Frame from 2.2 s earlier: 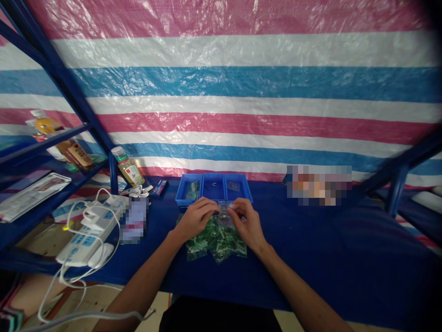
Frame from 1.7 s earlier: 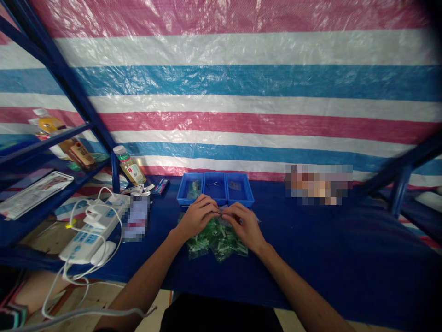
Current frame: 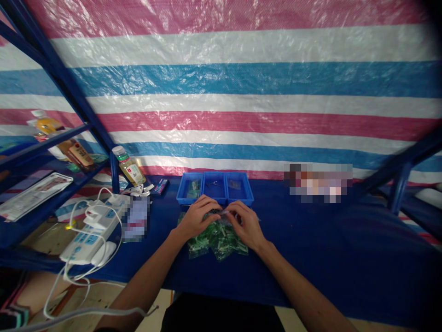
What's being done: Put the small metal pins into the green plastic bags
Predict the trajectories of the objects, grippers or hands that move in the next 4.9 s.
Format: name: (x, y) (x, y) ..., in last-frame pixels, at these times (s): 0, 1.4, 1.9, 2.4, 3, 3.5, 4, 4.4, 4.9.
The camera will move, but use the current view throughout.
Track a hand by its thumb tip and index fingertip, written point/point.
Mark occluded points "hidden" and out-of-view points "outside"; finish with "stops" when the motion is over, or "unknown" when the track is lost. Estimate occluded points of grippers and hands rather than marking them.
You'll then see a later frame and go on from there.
left hand: (221, 217)/(223, 211) (220, 216)/(223, 204) (219, 214)/(221, 212) (218, 212)/(217, 210) (215, 208)/(217, 206) (214, 211)/(216, 208) (214, 212)/(214, 211) (214, 210)/(214, 205) (214, 210)/(213, 209)
right hand: (228, 213)/(224, 214) (228, 211)/(224, 208) (225, 213)/(224, 215) (227, 212)/(226, 213) (232, 205)/(229, 206) (225, 216)/(220, 212) stops

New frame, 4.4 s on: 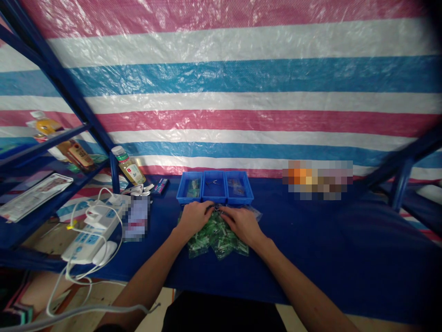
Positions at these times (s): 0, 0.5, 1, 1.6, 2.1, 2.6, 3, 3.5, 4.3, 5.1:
left hand: (214, 209)/(214, 204) (214, 209)/(213, 208) (215, 210)/(214, 209) (218, 212)/(217, 210) (220, 216)/(222, 214) (220, 215)/(220, 216) (219, 214)/(220, 214) (219, 215)/(222, 214) (217, 212)/(219, 211) (220, 215)/(222, 215)
right hand: (223, 216)/(219, 210) (223, 216)/(221, 213) (223, 216)/(221, 213) (225, 213)/(220, 210) (224, 214)/(222, 218) (227, 213)/(221, 214) (229, 211)/(224, 213) (227, 213)/(222, 215) (229, 209)/(227, 214) (225, 213)/(223, 216)

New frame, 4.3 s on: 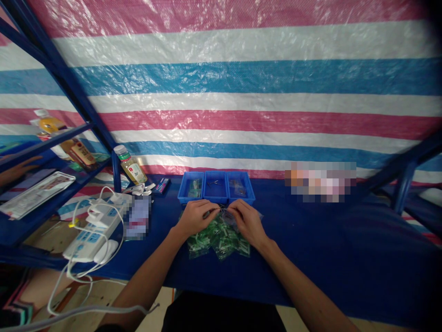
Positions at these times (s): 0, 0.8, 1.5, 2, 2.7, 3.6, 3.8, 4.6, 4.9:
small clear zip bag: (227, 217) (225, 219) (226, 217) (225, 219) (227, 218) (226, 216) (225, 206) hidden hidden
left hand: (218, 212)/(220, 211) (221, 215)/(223, 215) (218, 211)/(219, 211) (221, 215)/(222, 215) (218, 213)/(219, 213) (221, 214)/(220, 214) (218, 207)/(216, 208) (213, 201)/(215, 195) (213, 203)/(217, 201)
right hand: (231, 209)/(228, 214) (227, 213)/(224, 216) (231, 211)/(227, 213) (226, 214)/(223, 217) (230, 212)/(227, 214) (231, 207)/(234, 218) (232, 207)/(232, 217) (220, 224)/(218, 225) (229, 212)/(226, 213)

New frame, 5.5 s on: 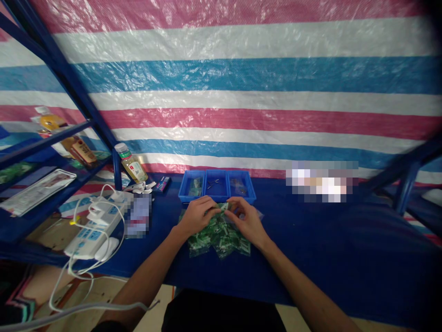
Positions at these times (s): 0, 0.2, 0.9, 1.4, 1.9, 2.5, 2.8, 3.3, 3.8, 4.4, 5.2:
left hand: (221, 210)/(218, 213) (221, 212)/(220, 207) (221, 211)/(221, 200) (222, 213)/(223, 202) (220, 210)/(217, 215) (220, 211)/(215, 215) (221, 212)/(215, 215) (223, 218)/(224, 216) (222, 215)/(215, 218) (212, 206)/(223, 203) (216, 208)/(222, 206)
right hand: (226, 211)/(228, 203) (227, 211)/(229, 206) (227, 211)/(230, 217) (227, 211)/(230, 218) (225, 213)/(225, 212) (225, 213)/(226, 214) (226, 212)/(229, 218) (225, 214)/(229, 219) (226, 213)/(223, 211) (232, 208)/(228, 205) (230, 209)/(232, 203)

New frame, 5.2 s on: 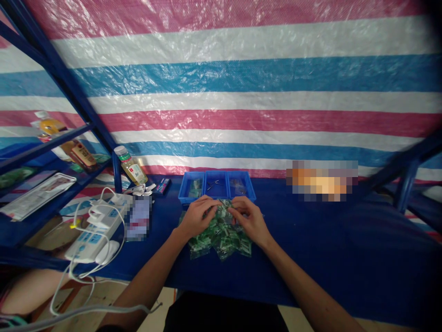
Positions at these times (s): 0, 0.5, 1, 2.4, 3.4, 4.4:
left hand: (216, 209)/(222, 206) (219, 210)/(221, 208) (219, 211)/(220, 206) (215, 207)/(225, 202) (216, 206)/(222, 204) (221, 220)/(221, 215)
right hand: (230, 209)/(232, 203) (231, 210)/(227, 207) (230, 208)/(233, 202) (234, 207)/(227, 202) (232, 206)/(230, 204) (227, 214)/(222, 210)

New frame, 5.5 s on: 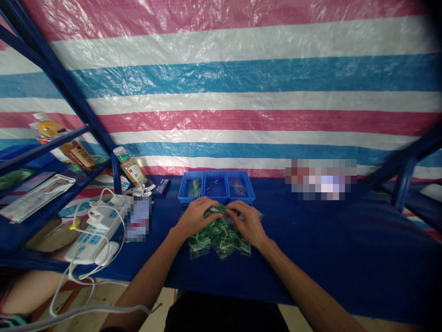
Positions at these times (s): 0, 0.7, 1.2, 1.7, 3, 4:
right hand: (228, 211)/(224, 213) (224, 215)/(226, 219) (226, 214)/(224, 210) (227, 212)/(223, 207) (228, 210)/(226, 205) (228, 208)/(231, 205)

